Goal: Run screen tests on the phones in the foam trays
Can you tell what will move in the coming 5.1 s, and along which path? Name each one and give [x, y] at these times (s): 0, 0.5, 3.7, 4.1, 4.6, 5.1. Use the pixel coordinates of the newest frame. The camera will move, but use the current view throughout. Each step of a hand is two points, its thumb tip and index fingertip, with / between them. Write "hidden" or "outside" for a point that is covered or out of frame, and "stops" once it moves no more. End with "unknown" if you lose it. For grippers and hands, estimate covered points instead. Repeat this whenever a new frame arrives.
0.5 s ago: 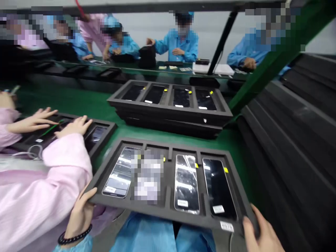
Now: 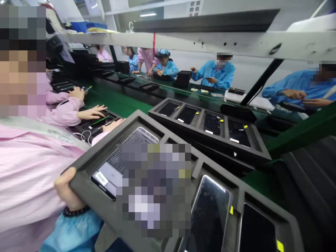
black foam tray with four phones: hidden hidden hidden outside [178, 189] [178, 187]

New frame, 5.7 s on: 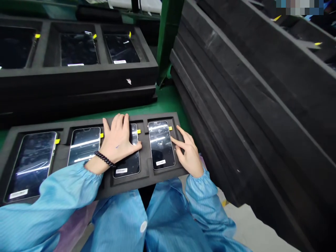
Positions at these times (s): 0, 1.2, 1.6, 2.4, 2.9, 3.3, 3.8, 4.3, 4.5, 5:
black foam tray with four phones: [105, 153] [78, 124] [73, 114] stops
left hand: [139, 140]/[128, 115] [48, 86]/[42, 69] [85, 141]/[72, 124] [84, 115]/[69, 87] [98, 126]/[97, 110] [100, 133]/[110, 121] outside [34, 142]/[26, 121] [23, 140]/[33, 124] [4, 144]/[20, 127]
right hand: [179, 145]/[167, 138] [175, 117]/[188, 99] [172, 121]/[176, 104] [162, 99]/[163, 74] [157, 108]/[150, 94] [158, 109]/[150, 97] [108, 126]/[100, 116] [78, 136]/[74, 118] [83, 129]/[76, 115] [71, 125]/[50, 114]

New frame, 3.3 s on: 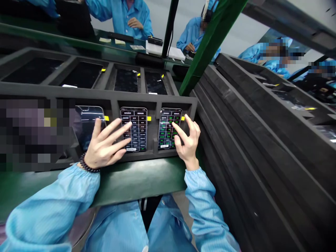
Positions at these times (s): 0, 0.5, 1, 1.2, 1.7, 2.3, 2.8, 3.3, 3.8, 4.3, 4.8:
left hand: [123, 147]/[134, 138] [42, 147]/[38, 129] [71, 147]/[72, 128] [65, 144]/[74, 131] [52, 145]/[65, 132] [84, 147]/[89, 132] [69, 155]/[81, 132] [86, 143]/[87, 123] [75, 144]/[82, 120] [68, 142]/[67, 113] [71, 135]/[68, 109]
right hand: [176, 134]/[170, 124] [133, 143]/[127, 132] [105, 147]/[105, 130] [111, 142]/[108, 129] [104, 137]/[93, 126] [128, 146]/[118, 142] [135, 136]/[126, 132] [139, 131]/[131, 123] [139, 134]/[129, 131] [130, 130]/[123, 122] [137, 130]/[131, 123]

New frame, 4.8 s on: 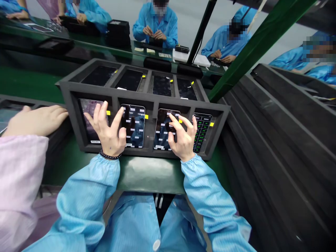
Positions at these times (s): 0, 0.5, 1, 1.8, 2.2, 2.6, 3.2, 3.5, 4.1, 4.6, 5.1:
left hand: [124, 128]/[123, 108] [130, 131]/[131, 111] [138, 131]/[139, 112] [125, 140]/[126, 123] [131, 140]/[131, 123] [125, 145]/[124, 126] [123, 147]/[123, 131] [131, 148]/[132, 132] [133, 148]/[135, 132] [126, 153]/[127, 137] [135, 155]/[137, 139]
right hand: [171, 131]/[167, 124] [173, 131]/[168, 125] [179, 129]/[175, 121] [175, 141]/[169, 134] [170, 141]/[164, 134] [174, 144]/[169, 139] [177, 146]/[171, 141] [169, 148]/[162, 142] [167, 147]/[160, 143] [172, 154]/[166, 147] [165, 154]/[158, 148]

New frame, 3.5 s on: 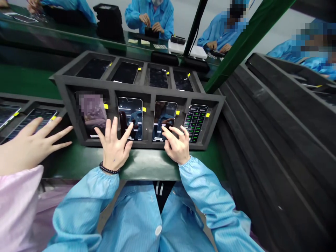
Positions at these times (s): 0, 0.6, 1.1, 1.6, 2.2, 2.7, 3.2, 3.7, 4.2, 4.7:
left hand: [131, 140]/[131, 125] [133, 140]/[134, 125] [127, 145]/[127, 130] [135, 147]/[137, 132] [116, 155]/[114, 136] [113, 159]/[110, 141] [108, 159]/[105, 141] [106, 159]/[105, 141] [123, 132]/[118, 119] [129, 137]/[124, 123]
right hand: [168, 138]/[161, 134] [166, 138]/[159, 134] [171, 144]/[165, 138] [164, 144]/[157, 139] [171, 152]/[164, 149] [161, 151]/[155, 150] [144, 150]/[138, 148] [132, 150]/[127, 148] [163, 148]/[154, 147] [179, 149]/[173, 147]

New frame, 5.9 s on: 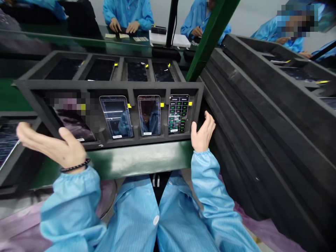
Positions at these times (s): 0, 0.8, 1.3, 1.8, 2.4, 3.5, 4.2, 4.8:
left hand: [67, 130]/[34, 121] [93, 129]/[83, 111] [133, 123]/[133, 106] [124, 123]/[123, 108] [112, 123]/[107, 105] [119, 122]/[119, 107] [113, 123]/[109, 105] [113, 124]/[111, 108]
right hand: [193, 122]/[200, 112] [182, 127]/[183, 113] [145, 118]/[142, 107] [157, 118]/[154, 107] [157, 117]/[155, 106] [166, 119]/[165, 110] [144, 117]/[141, 107] [147, 118]/[143, 108]

